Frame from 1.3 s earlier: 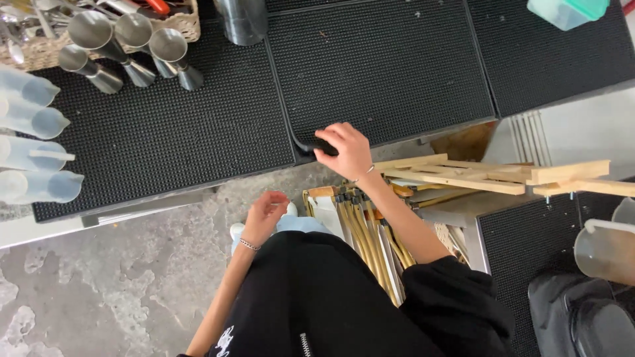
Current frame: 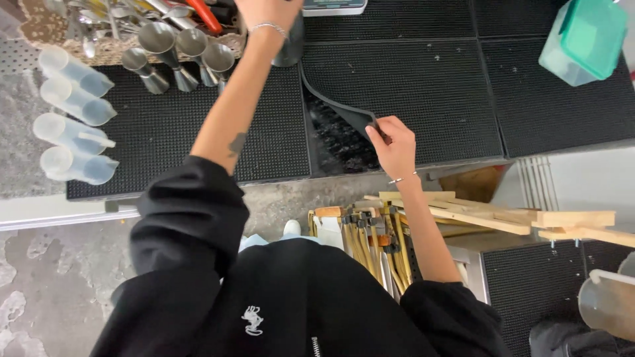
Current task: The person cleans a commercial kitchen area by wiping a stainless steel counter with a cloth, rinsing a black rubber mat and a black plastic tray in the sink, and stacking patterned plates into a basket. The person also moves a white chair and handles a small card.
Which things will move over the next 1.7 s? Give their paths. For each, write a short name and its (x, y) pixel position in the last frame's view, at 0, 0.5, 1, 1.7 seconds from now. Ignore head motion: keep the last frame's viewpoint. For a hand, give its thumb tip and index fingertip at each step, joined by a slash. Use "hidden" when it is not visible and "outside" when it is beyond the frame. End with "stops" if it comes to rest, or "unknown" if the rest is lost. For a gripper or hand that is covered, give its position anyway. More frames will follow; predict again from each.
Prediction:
black rubber bar mat: (399, 102) (405, 95) (422, 90) (422, 92)
right hand: (371, 125)/(368, 128) (377, 120)/(375, 121) (435, 96)/(428, 97) (374, 146)/(373, 143)

